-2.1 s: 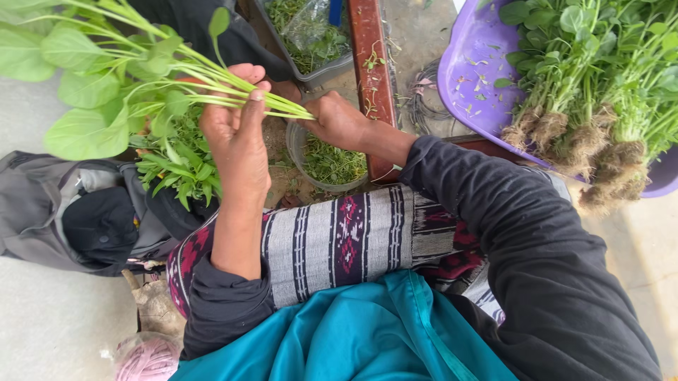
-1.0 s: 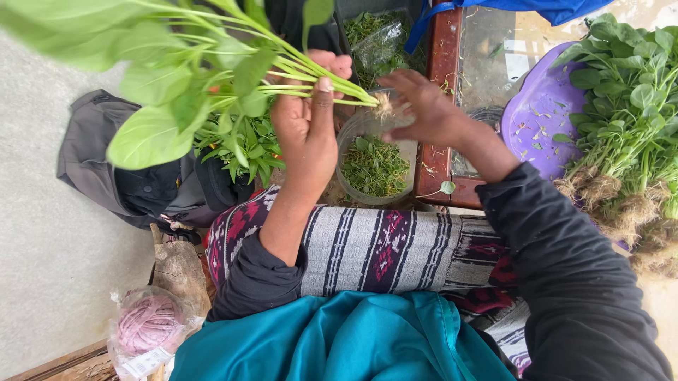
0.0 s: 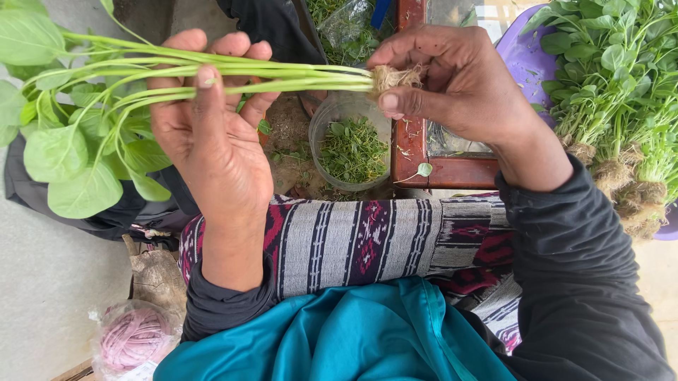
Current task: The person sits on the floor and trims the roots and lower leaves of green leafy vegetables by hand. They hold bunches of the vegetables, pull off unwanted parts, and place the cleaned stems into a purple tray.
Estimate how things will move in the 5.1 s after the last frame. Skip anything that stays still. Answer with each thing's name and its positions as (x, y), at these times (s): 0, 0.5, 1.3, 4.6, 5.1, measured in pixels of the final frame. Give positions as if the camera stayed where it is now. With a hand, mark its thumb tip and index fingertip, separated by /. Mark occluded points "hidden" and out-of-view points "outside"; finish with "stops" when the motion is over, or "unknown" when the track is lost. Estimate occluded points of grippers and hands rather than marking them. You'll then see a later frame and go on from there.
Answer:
broad-leaved green vegetable bunch with roots: (154, 90) (144, 93) (141, 119) hidden hidden
left hand: (207, 76)/(194, 42) (231, 76)/(205, 57) (296, 98)/(273, 91) (320, 134)/(313, 89) (339, 128)/(335, 79)
right hand: (385, 98)/(370, 65) (416, 83)/(387, 69) (341, 133)/(335, 87) unknown

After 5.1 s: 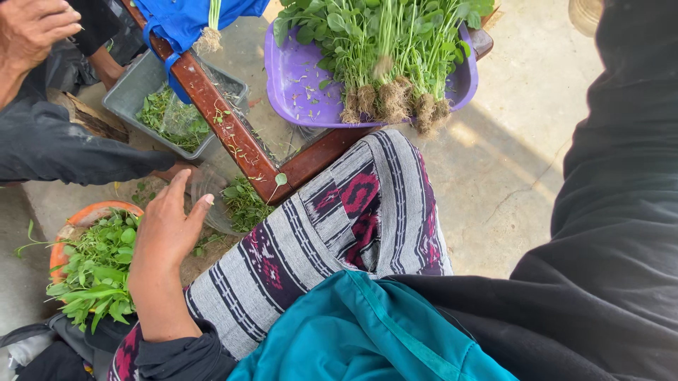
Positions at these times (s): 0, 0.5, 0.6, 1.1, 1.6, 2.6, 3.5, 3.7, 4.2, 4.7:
long-stemmed green vegetable bunch with roots: hidden (129, 25) (113, 120) outside outside (55, 214) (110, 193) (118, 186) (131, 171) (91, 205)
left hand: (210, 199)/(184, 171) (269, 183)/(270, 153) (239, 179)/(235, 138) (123, 194)/(107, 181) (117, 214)/(127, 199) (137, 229)/(144, 225) (182, 225)/(177, 216) (184, 217)/(181, 213) (172, 212)/(154, 200) (136, 226)/(122, 204)

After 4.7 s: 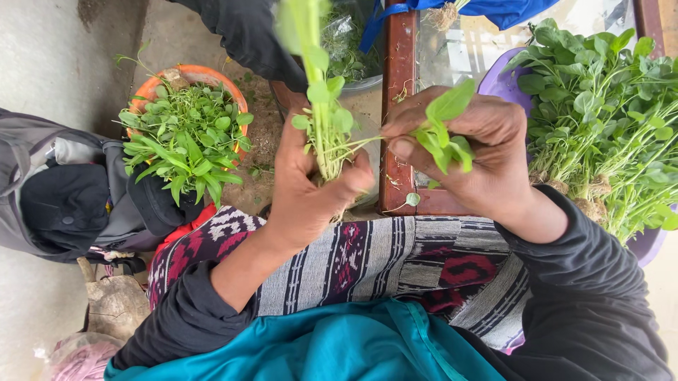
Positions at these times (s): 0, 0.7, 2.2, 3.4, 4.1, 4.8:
long-stemmed green vegetable bunch with roots: (321, 97) (274, 87) (287, 75) (290, 75) (308, 87) (320, 91)
left hand: (351, 159)/(337, 115) (340, 153)/(316, 130) (312, 175)/(312, 140) (350, 158)/(334, 113) (346, 154)/(317, 102) (369, 173)/(320, 85)
right hand: (398, 152)/(397, 139) (409, 170)/(404, 155) (151, 112)/(145, 66) (391, 140)/(373, 117) (400, 147)/(380, 128) (398, 170)/(386, 150)

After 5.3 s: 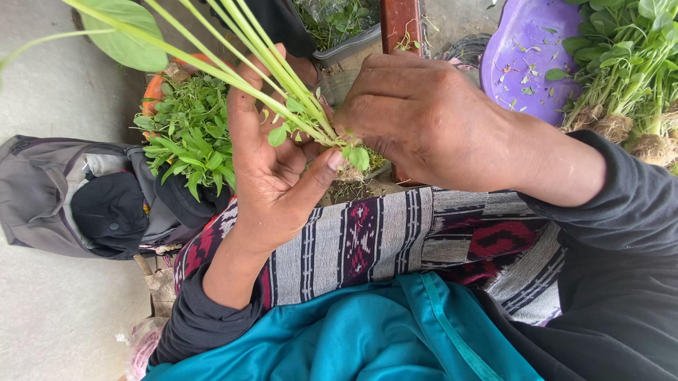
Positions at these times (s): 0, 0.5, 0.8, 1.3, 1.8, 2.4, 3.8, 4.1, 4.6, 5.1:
long-stemmed green vegetable bunch with roots: (260, 69) (260, 73) (266, 71) (261, 70) (266, 67) (269, 66) (276, 66) (271, 63) (273, 58) (265, 73)
left hand: (336, 152)/(257, 62) (331, 160)/(259, 68) (328, 148)/(271, 72) (320, 144)/(258, 66) (324, 130)/(260, 59) (325, 140)/(279, 66) (338, 142)/(283, 75) (343, 150)/(283, 69) (338, 136)/(272, 63) (320, 136)/(239, 59)
right hand: (368, 142)/(338, 125) (366, 136)/(349, 124) (361, 142)/(339, 125) (356, 152)/(336, 133) (373, 74)/(372, 70) (349, 132)/(326, 102) (376, 94)/(368, 77) (345, 127)/(341, 98) (346, 122)/(346, 98) (366, 122)/(334, 110)

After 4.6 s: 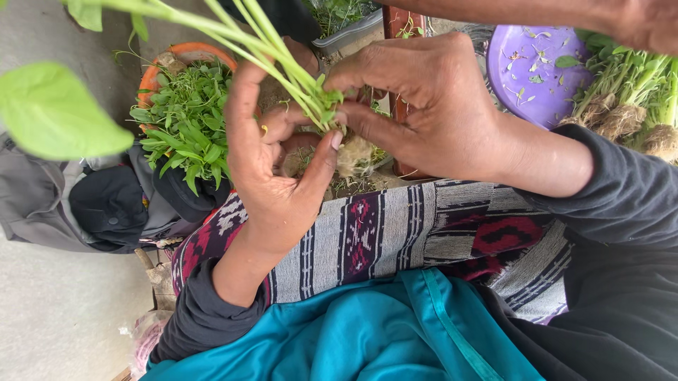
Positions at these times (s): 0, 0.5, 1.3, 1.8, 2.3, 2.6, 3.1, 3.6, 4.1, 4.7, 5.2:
long-stemmed green vegetable bunch with roots: (260, 51) (253, 66) (265, 59) (269, 64) (269, 64) (266, 62) (290, 64) (283, 61) (277, 64) (289, 64) (300, 67)
left hand: (333, 131)/(257, 56) (314, 131)/(224, 53) (335, 139)/(244, 52) (330, 135)/(253, 56) (337, 140)/(261, 61) (332, 136)/(262, 64) (336, 139)/(283, 67) (328, 136)/(276, 58) (319, 135)/(264, 68) (321, 143)/(267, 78) (329, 149)/(274, 87)
right hand: (340, 117)/(338, 91) (361, 115)/(327, 104) (354, 138)/(340, 116) (382, 75)/(383, 61) (353, 104)/(357, 95) (369, 91)/(355, 76) (344, 104)/(341, 93) (342, 101)/(338, 93) (359, 92)/(336, 75) (339, 140)/(331, 102) (356, 112)/(339, 100)

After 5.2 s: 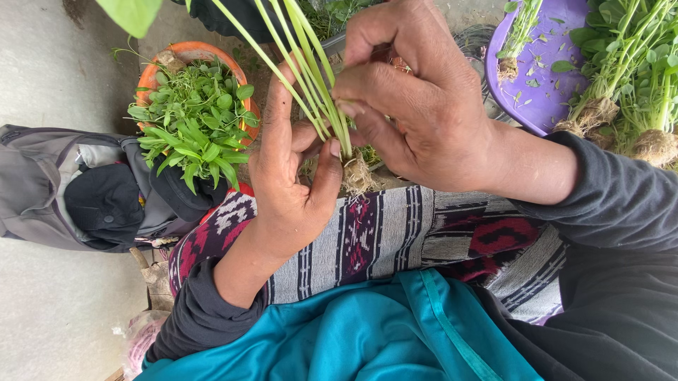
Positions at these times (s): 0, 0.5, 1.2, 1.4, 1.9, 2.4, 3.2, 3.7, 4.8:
long-stemmed green vegetable bunch with roots: (302, 61) (310, 60) (281, 58) (261, 47) (227, 41) (251, 51) (260, 53) (150, 69) (145, 69)
left hand: (329, 146)/(275, 81) (329, 148)/(280, 74) (312, 124)/(241, 56) (306, 129)/(237, 68) (309, 124)/(229, 66) (312, 134)/(244, 62) (318, 135)/(250, 68) (297, 115)/(219, 70) (290, 109)/(225, 74)
right hand: (358, 108)/(342, 95) (352, 138)/(334, 117) (351, 94)/(339, 74) (329, 163)/(314, 134) (365, 74)/(344, 62) (356, 70)/(342, 50) (336, 82)/(331, 75) (331, 136)/(319, 113) (346, 95)/(344, 90)

